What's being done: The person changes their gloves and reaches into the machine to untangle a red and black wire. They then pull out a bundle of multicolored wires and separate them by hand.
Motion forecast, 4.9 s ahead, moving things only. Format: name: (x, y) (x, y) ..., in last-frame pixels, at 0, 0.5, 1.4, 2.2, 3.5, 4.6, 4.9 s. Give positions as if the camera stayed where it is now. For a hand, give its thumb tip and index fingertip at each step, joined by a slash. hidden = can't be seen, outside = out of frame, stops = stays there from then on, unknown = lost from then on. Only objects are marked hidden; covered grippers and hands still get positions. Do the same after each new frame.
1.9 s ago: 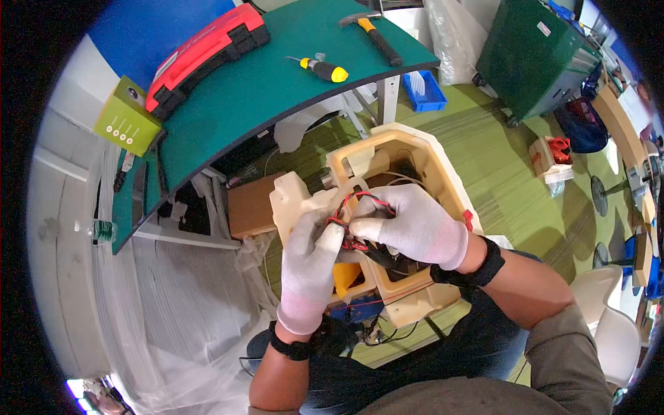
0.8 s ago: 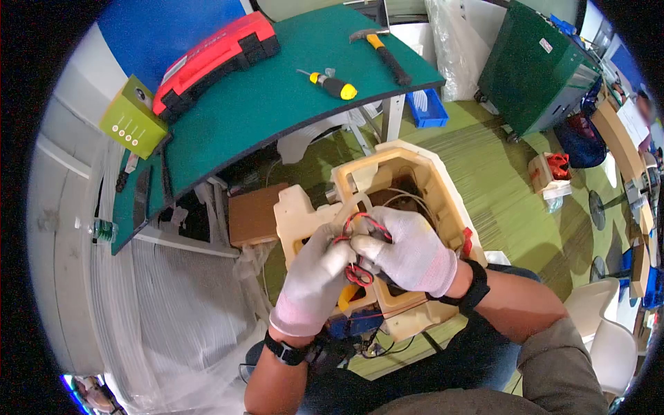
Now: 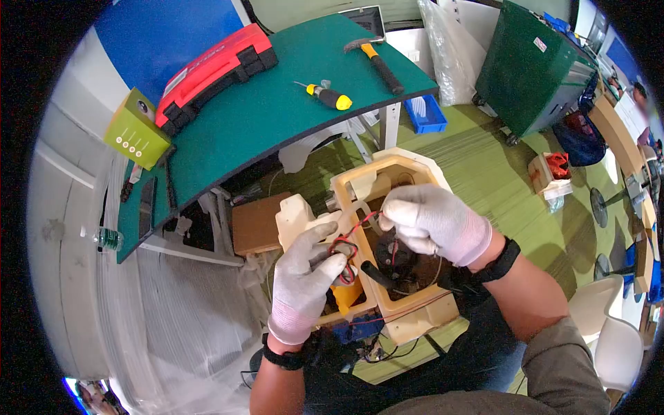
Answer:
red and black wire bundle: (345, 252) (346, 253) (344, 245) (347, 246) (326, 243) (351, 258) (349, 263)
left hand: (340, 257)/(345, 244) (338, 253)/(343, 243) (338, 254)/(331, 238) (340, 257)/(332, 227) (305, 243)/(311, 234) (337, 258)/(341, 261) (327, 258)/(341, 275)
right hand: (384, 213)/(387, 228) (380, 245)/(375, 248) (366, 238)/(372, 232) (351, 264)/(362, 249) (395, 225)/(397, 216) (360, 277)/(367, 265) (363, 277)/(371, 257)

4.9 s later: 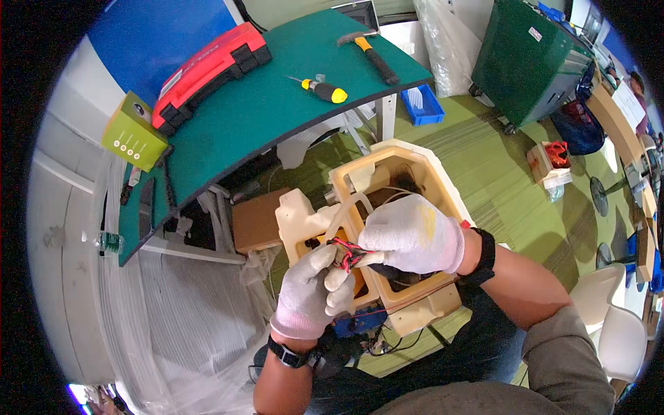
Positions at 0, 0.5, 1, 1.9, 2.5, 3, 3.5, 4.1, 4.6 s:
red and black wire bundle: (349, 253) (354, 257) (344, 247) (347, 238) (346, 234) (347, 233) (347, 236) stops
left hand: (326, 249)/(341, 266) (338, 254)/(336, 240) (323, 244)/(326, 240) (341, 250)/(335, 239) (339, 250)/(342, 229) (335, 248)/(341, 232) (339, 251)/(348, 241) (336, 250)/(340, 235) (341, 250)/(346, 244)
right hand: (363, 267)/(370, 247) (369, 270)/(379, 252) (370, 253)/(368, 237) (359, 253)/(359, 249) (353, 255)/(349, 248) (355, 242)/(350, 235) (352, 251)/(353, 240) (352, 253)/(353, 246) (357, 253)/(346, 225)

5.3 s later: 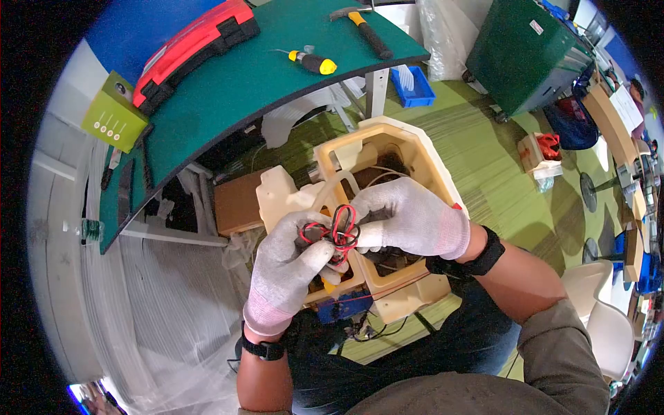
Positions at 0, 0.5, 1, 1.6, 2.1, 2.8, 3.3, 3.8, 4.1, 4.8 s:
red and black wire bundle: (338, 232) (329, 236) (327, 231) (343, 237) (332, 234) (344, 240) (320, 215) (328, 215) (323, 216) (305, 224)
left hand: (329, 245)/(329, 225) (324, 249)/(323, 236) (312, 234)/(311, 221) (325, 243)/(323, 228) (312, 239)/(320, 224) (336, 247)/(330, 233) (311, 228)/(314, 216) (323, 232)/(321, 211) (321, 232)/(322, 213) (309, 231)/(306, 206)
right hand: (351, 244)/(347, 232) (350, 236)/(347, 230) (368, 190)/(360, 195) (355, 257)/(349, 237) (372, 229)/(372, 220) (365, 204)/(367, 197) (350, 236)/(344, 228) (342, 246)/(343, 242) (339, 234)/(338, 227) (349, 233)/(334, 209)

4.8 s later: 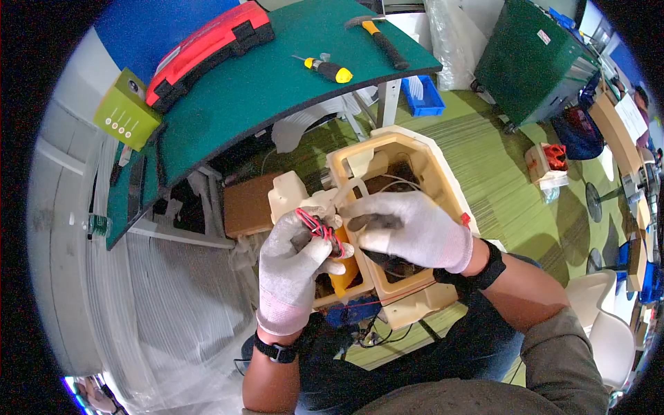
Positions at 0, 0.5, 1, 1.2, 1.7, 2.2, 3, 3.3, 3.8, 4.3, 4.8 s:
red and black wire bundle: (321, 229) (341, 238) (342, 236) (351, 241) (344, 243) (357, 248) (354, 262) (355, 265) (350, 252) (343, 253) (357, 241)
left hand: (325, 236)/(322, 212) (334, 248)/(334, 229) (322, 240)/(319, 225) (338, 247)/(337, 225) (346, 252)/(343, 232) (354, 257)/(351, 235) (345, 262)/(351, 252) (345, 264)/(352, 252) (342, 255)/(345, 245) (348, 253)/(346, 243) (349, 247)/(348, 237)
right hand: (364, 239)/(350, 215) (370, 230)/(374, 221) (378, 221)/(383, 213) (378, 217)/(383, 208) (368, 234)/(373, 223) (375, 217)/(366, 209) (370, 256)/(368, 244) (369, 255)/(363, 243) (365, 242)/(353, 221) (359, 263)/(345, 245) (377, 206)/(380, 206)

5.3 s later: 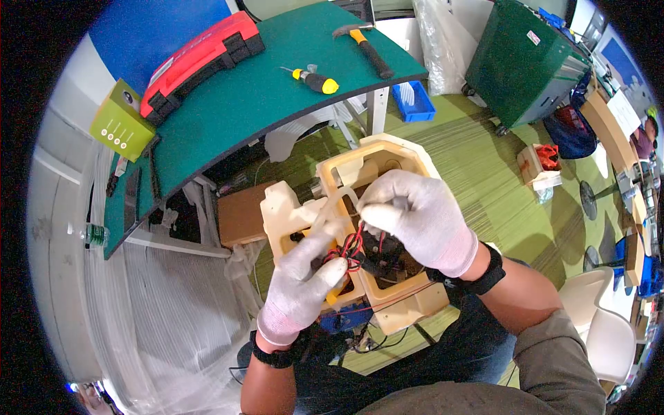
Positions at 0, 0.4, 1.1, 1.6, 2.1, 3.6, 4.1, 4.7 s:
red and black wire bundle: (348, 252) (339, 253) (283, 233) (275, 241) hidden hidden hidden hidden
black pump with attached hose: (381, 245) (381, 245) (381, 245) (381, 245) (381, 245) (414, 233) (410, 210) (413, 197)
left hand: (349, 264)/(343, 234) (350, 257)/(339, 252) (279, 235)/(280, 229) (280, 249)/(272, 243) (292, 244)/(284, 233) (358, 260)/(352, 231) (340, 232)/(327, 204) (364, 224)/(361, 213)
right hand: (365, 212)/(369, 214) (356, 226)/(360, 225) (369, 213)/(373, 202) (362, 211)/(367, 203) (384, 192)/(388, 184) (390, 195)/(404, 201) (407, 159)/(404, 171) (412, 159)/(414, 172)

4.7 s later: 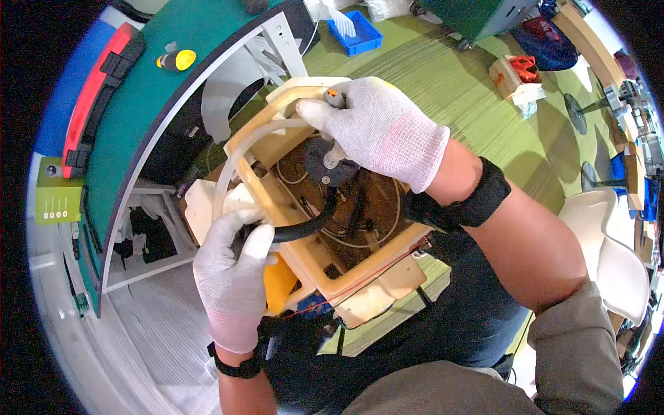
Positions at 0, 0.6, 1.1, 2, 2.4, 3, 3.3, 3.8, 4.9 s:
black pump with attached hose: (330, 161) (325, 138) (318, 146) stops
short black rubber hose: (356, 216) (356, 216) (356, 216) hidden hidden (324, 213) (352, 218) (376, 163) hidden
left hand: (262, 227)/(258, 211) (247, 140)/(247, 131) (330, 216)/(325, 195) (377, 208)/(370, 207) (373, 210)/(369, 210) (280, 232)/(276, 219) (320, 205)/(308, 192) (361, 168)/(361, 171) (376, 208)/(372, 200)
right hand: (301, 108)/(321, 123) (305, 115)/(319, 104) (306, 134)/(315, 119) (399, 90)/(401, 98) (379, 94)/(373, 86) (379, 83)/(367, 86) (367, 89)/(366, 88) (349, 99)/(352, 95) (366, 97)/(365, 86)

